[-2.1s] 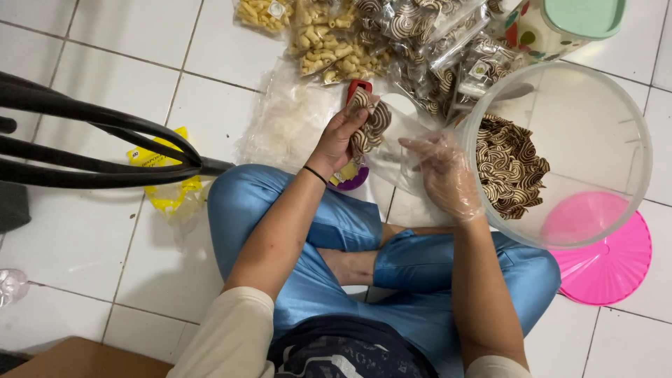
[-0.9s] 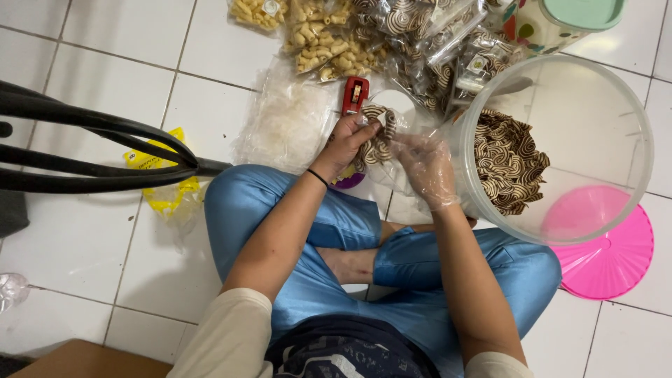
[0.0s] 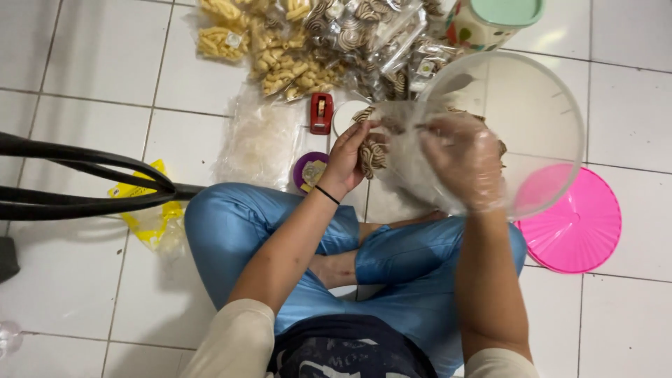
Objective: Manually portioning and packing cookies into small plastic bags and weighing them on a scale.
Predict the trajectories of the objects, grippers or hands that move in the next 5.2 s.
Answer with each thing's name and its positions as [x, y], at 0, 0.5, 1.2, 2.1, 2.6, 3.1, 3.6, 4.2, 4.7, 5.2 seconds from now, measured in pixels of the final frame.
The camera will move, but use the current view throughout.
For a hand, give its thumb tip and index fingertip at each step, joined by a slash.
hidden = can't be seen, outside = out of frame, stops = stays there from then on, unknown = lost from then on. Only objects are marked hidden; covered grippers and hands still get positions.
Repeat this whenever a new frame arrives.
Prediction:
small clear plastic bag of swirl cookies: [378, 142] [376, 137] [342, 142] [354, 129] [352, 128] [357, 129] [357, 128] [346, 122] [347, 125] [338, 161]
left hand: [365, 123]/[375, 123] [360, 127]/[367, 120] [335, 149]/[340, 136] [322, 126]/[324, 129] [323, 129]/[322, 129] [328, 137]/[329, 139] [330, 138]/[331, 141] [325, 137]/[329, 138] [332, 130]/[332, 136] [331, 136]/[333, 148]
right hand: [423, 137]/[425, 128] [431, 159]/[447, 126] [358, 129]/[357, 123] [376, 118]/[373, 120] [375, 132]/[397, 114] [370, 198]/[374, 192] [367, 162]/[369, 160] [372, 97]/[376, 66] [369, 106]/[370, 106] [334, 182]/[345, 161]

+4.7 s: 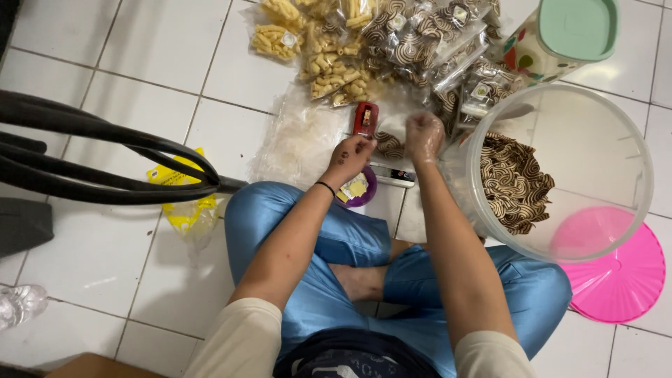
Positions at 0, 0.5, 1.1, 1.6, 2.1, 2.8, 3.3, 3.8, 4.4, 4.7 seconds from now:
small clear plastic bag of swirl cookies: [387, 139] [376, 175] [383, 179] [392, 179] [393, 142] [390, 147] [391, 152] [392, 158] stops
left hand: [374, 143]/[372, 148] [373, 149]/[372, 161] [384, 155]/[378, 170] [396, 177]/[383, 186] [370, 137]/[373, 131] [379, 146]/[376, 129] [384, 157]/[380, 136] [381, 146]/[385, 150] [385, 148]/[388, 152] [375, 145]/[380, 150]
right hand: [411, 122]/[411, 122] [371, 195]/[384, 175] [391, 169]/[395, 168] [395, 173]/[392, 162] [410, 161]/[402, 151] [399, 162]/[399, 144] [397, 156]/[398, 149] [395, 163]/[393, 154] [404, 165]/[398, 159] [409, 170]/[393, 151]

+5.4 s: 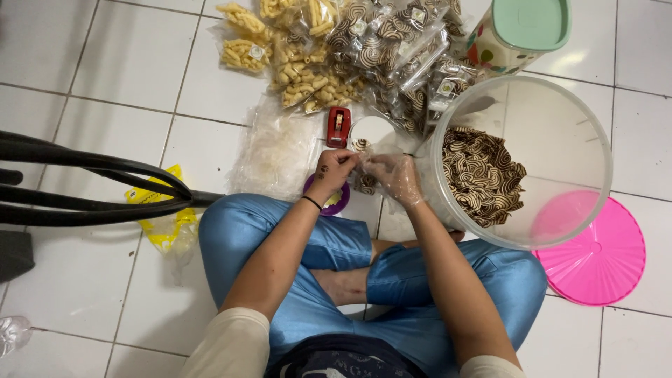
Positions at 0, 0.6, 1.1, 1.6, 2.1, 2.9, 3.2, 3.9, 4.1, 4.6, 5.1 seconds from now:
small clear plastic bag of swirl cookies: [366, 168] [369, 168] [390, 178] [392, 163] [374, 163] [338, 158] [344, 153] [355, 168] [355, 170] [356, 171] [359, 163]
left hand: [358, 157]/[361, 160] [354, 145]/[373, 147] [368, 147]/[391, 151] [373, 144]/[391, 147] [350, 135]/[367, 140] [300, 133]/[314, 146] [310, 131]/[322, 136] [345, 168]/[348, 168] [340, 167]/[343, 166] [339, 165]/[341, 167] [339, 160]/[340, 159]
right hand: [364, 169]/[371, 162] [369, 167]/[380, 166] [426, 164]/[427, 162] [489, 173]/[489, 162] [394, 195]/[399, 159] [363, 183]/[375, 187] [372, 149]/[393, 162] [378, 159]/[371, 156] [363, 186]/[366, 156] [371, 182]/[372, 154] [385, 156]/[382, 163]

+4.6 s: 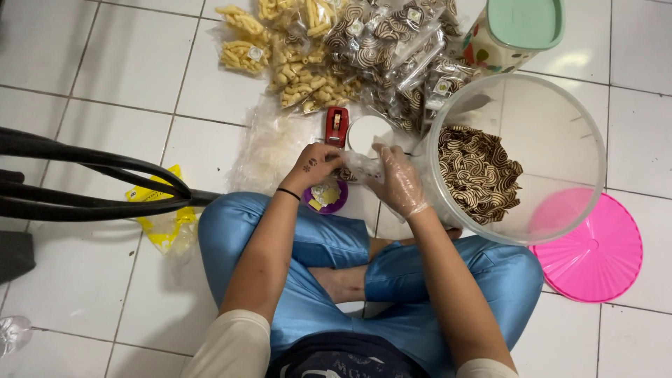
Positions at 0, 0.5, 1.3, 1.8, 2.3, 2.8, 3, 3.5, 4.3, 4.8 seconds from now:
small clear plastic bag of swirl cookies: [359, 166] [363, 157] [358, 152] [368, 147] [367, 149] [367, 144] [367, 145] [368, 145] [363, 142] [369, 139]
left hand: [343, 160]/[344, 161] [343, 154]/[343, 154] [337, 132]/[344, 133] [335, 140]/[335, 136] [334, 140]/[333, 136] [335, 143]/[336, 141] [335, 144]/[337, 143] [337, 149]/[341, 148] [341, 147]/[345, 147] [344, 150]/[343, 150]
right hand: [373, 176]/[375, 149] [388, 150]/[385, 156] [373, 151]/[377, 147] [390, 141]/[390, 144] [366, 171]/[392, 147] [366, 174]/[363, 165] [371, 191]/[368, 187] [372, 215]/[377, 212] [371, 142]/[399, 128] [384, 125]/[388, 128]

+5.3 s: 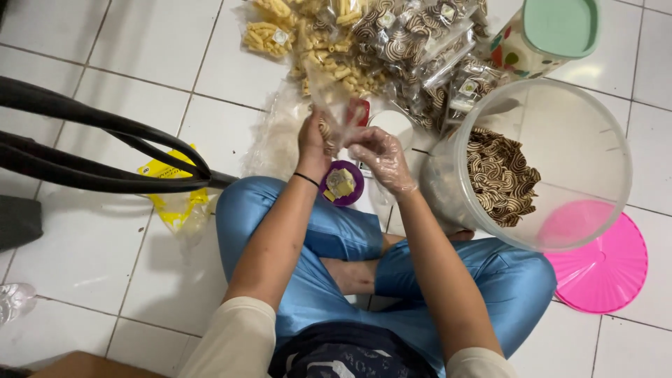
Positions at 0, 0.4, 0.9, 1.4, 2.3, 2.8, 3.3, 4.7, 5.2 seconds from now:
small clear plastic bag of swirl cookies: [333, 121] [297, 100] [300, 102] [308, 104] [331, 111] [340, 118] [342, 124] [342, 136] [342, 132]
small purple bowl of paper labels: [341, 183] [341, 183] [338, 145] stops
small yellow and white paper label: hidden hidden hidden hidden hidden [354, 126] [344, 149] [342, 155] [340, 153]
left hand: [315, 107]/[324, 119] [280, 87]/[289, 100] [285, 87]/[296, 102] [294, 88]/[302, 105] [313, 94]/[319, 108] [328, 104]/[328, 115] [331, 104]/[332, 115] [341, 105]/[337, 115] [335, 106]/[340, 127]
right hand: [347, 149]/[356, 141] [361, 171]/[363, 165] [362, 142]/[366, 142] [339, 147]/[341, 142] [373, 129]/[373, 117] [361, 127]/[365, 127] [367, 128]/[374, 128] [341, 138]/[352, 146] [365, 121]/[351, 109]

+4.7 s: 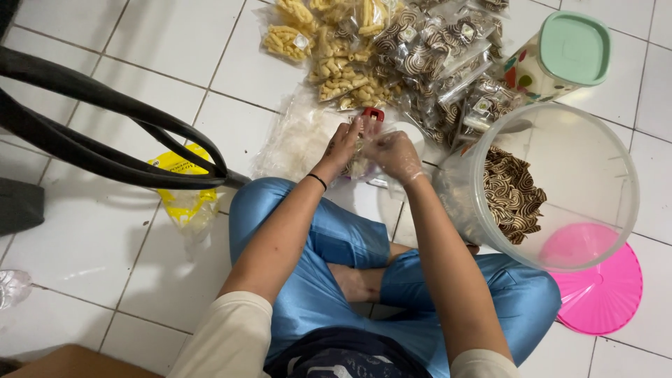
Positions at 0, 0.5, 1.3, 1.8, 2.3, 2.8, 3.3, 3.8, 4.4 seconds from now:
small clear plastic bag of swirl cookies: [359, 147] [360, 143] [381, 174] [387, 176] [388, 185] stops
left hand: [362, 117]/[353, 127] [354, 118]/[356, 138] [351, 122]/[376, 143] [366, 145]/[372, 137] [354, 161]/[364, 162] [381, 151]/[383, 150] [376, 141]/[382, 149] [368, 136]/[380, 131] [376, 152]/[377, 159]
right hand: [359, 149]/[368, 158] [388, 134]/[375, 122] [406, 160]/[406, 163] [400, 171]/[403, 174] [397, 177]/[398, 180] [413, 172]/[411, 175] [413, 167]/[407, 170] [420, 165]/[408, 170] [412, 168]/[408, 170]

